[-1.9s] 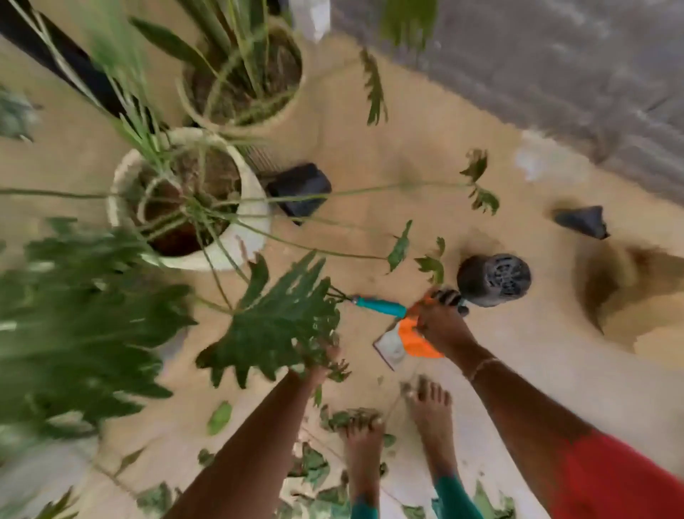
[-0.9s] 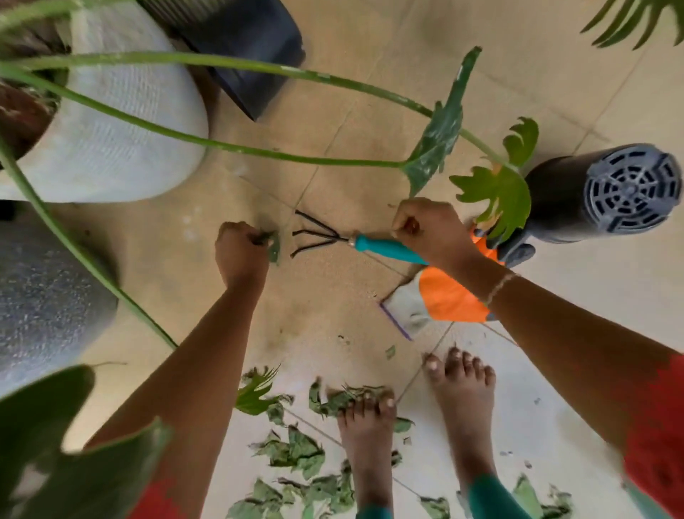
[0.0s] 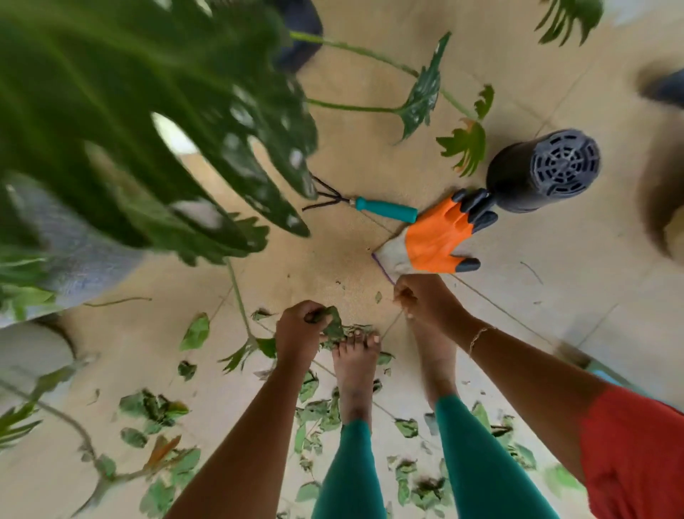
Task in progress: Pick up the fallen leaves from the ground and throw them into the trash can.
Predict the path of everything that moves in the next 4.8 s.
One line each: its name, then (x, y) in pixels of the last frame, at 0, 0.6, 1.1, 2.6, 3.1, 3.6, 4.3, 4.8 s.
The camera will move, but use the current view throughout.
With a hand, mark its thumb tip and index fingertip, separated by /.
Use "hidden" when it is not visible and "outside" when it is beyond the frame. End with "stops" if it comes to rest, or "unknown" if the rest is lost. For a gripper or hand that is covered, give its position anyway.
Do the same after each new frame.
bunch of green leaves: (329, 322) (310, 413) (299, 381) (260, 415) (201, 435) (122, 462) (218, 480) outside
bunch of green leaves: hidden hidden hidden (269, 388) (227, 379) (186, 371) (168, 459) (194, 471)
left hand: (329, 320)/(328, 313) (308, 411)/(304, 397) (278, 395)/(280, 378) (272, 419)/(243, 415) unknown
right hand: (401, 296)/(397, 300) (387, 329)/(382, 323) (387, 297)/(380, 293) (274, 378)/(266, 386) unknown

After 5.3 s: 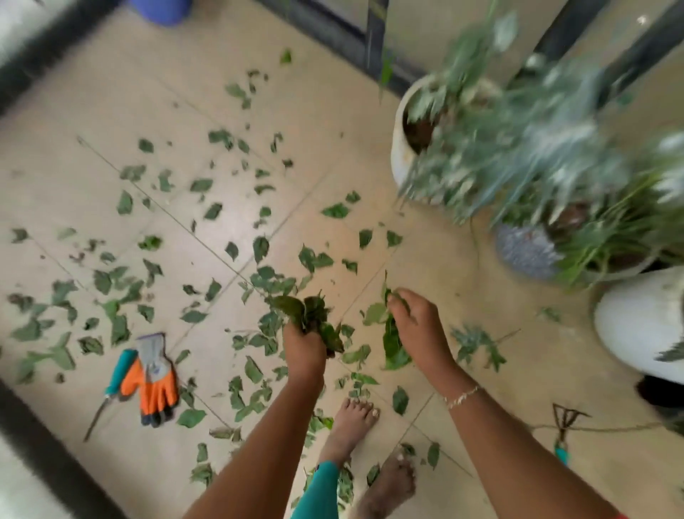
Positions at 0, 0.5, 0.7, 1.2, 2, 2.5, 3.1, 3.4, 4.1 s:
bunch of green leaves: (284, 291) (159, 229) outside outside outside outside outside outside outside
bunch of green leaves: (393, 337) hidden hidden hidden outside outside outside stops
right hand: (388, 296)/(395, 318) (452, 51)/(543, 75) unknown

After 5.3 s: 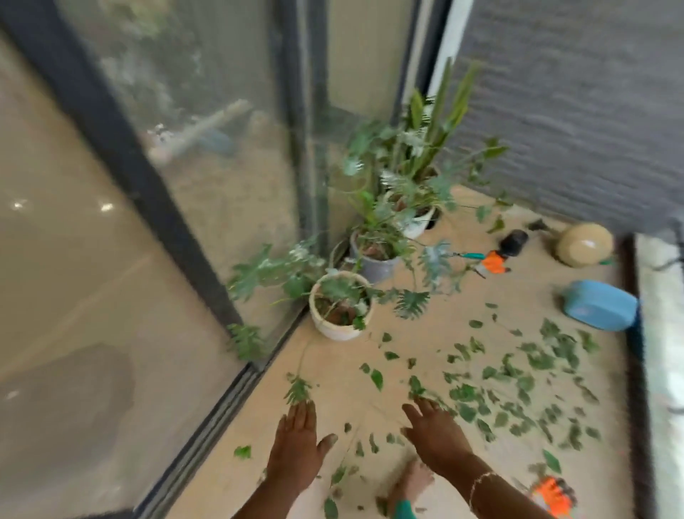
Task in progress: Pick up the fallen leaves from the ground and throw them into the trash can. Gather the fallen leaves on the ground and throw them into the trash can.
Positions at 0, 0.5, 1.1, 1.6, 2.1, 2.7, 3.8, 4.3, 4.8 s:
left hand: (337, 427)/(309, 394) (466, 315)/(446, 291) (514, 220)/(505, 209) (569, 183)/(565, 174) (650, 191)/(650, 188) outside (611, 352)/(613, 358) (590, 355)/(588, 353) (601, 345)/(604, 351)
right hand: (402, 426)/(402, 400) (554, 354)/(554, 342) (587, 267)/(594, 266) (614, 240)/(619, 249) (682, 243)/(683, 254) outside/(680, 279) (559, 310)/(556, 313) (561, 326)/(560, 331) (565, 341)/(587, 351)

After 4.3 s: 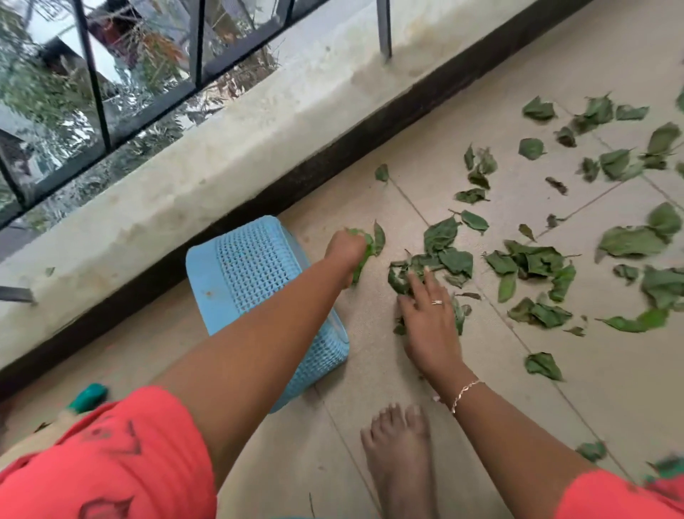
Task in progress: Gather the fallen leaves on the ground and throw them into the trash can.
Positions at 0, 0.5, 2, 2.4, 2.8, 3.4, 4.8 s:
pile of fallen green leaves: (470, 273) (519, 268) (565, 241) (573, 255) (573, 255) (611, 252) (651, 264)
left hand: (362, 238)/(357, 245) (380, 224)/(369, 217) (352, 255)/(363, 216) (355, 248)/(363, 214) (354, 251)/(362, 216) (360, 253)/(364, 216) (445, 258)/(456, 234)
right hand: (411, 319)/(403, 310) (453, 279)/(435, 229) (451, 212)/(448, 180) (377, 324)/(347, 307) (391, 328)/(370, 312) (499, 255)/(503, 223) (649, 209)/(640, 197)

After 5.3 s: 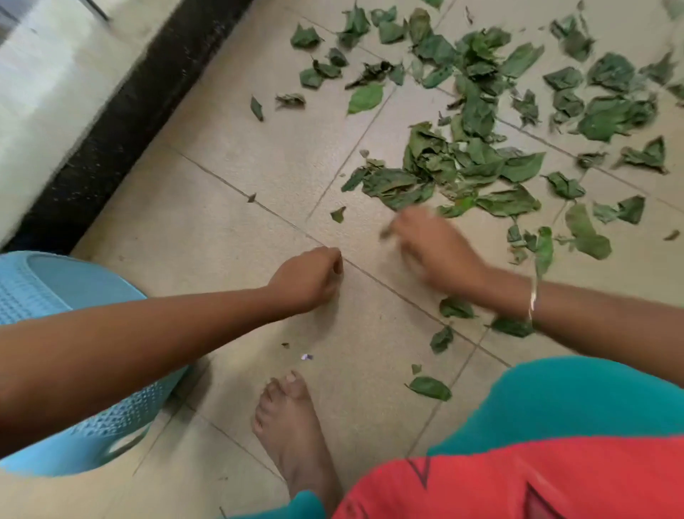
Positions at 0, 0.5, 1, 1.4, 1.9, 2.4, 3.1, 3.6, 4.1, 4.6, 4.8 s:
pile of fallen green leaves: (454, 155) (469, 158) (497, 146) (497, 146) (497, 146) (497, 146) (516, 129) (529, 103) (539, 96) (586, 88) (594, 91)
left hand: (332, 275)/(337, 267) (383, 359)/(385, 359) (495, 255)/(507, 246) outside (653, 237)/(642, 235) (672, 212)/(661, 213) (531, 173)/(526, 181) (419, 134)/(411, 137) (358, 128)/(351, 139) (322, 201)/(325, 201) (345, 202)/(352, 205)
right hand: (403, 233)/(384, 226) (523, 198)/(520, 178) (625, 364)/(586, 344) (664, 440)/(639, 407) (640, 307)/(683, 311) outside (639, 207)/(635, 167) (521, 177)/(505, 140) (391, 168)/(379, 160) (379, 258)/(361, 253) (467, 166)/(453, 136)

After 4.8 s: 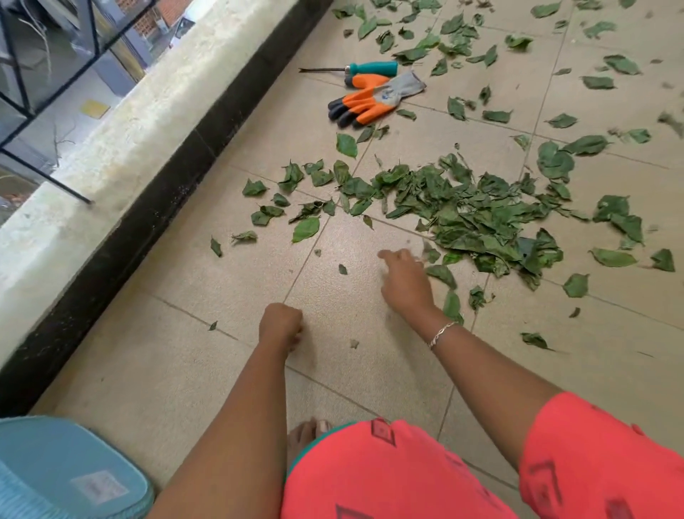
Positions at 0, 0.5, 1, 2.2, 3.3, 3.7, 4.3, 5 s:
pile of fallen green leaves: (470, 214) (485, 220) (477, 219) (460, 191) (458, 181) (458, 180) (467, 197) (500, 199)
left hand: (296, 319)/(302, 320) (369, 240)/(363, 230) (321, 284)/(319, 280) (305, 212)/(293, 187) (323, 171)/(300, 164) (327, 206)/(290, 178) (300, 232)/(301, 182) (318, 240)/(309, 212)
right hand: (393, 275)/(379, 251) (450, 299)/(428, 281) (432, 333)/(415, 329) (371, 234)/(357, 228) (351, 180)/(340, 147) (367, 148)/(367, 121) (328, 233)/(322, 207) (329, 269)/(331, 236)

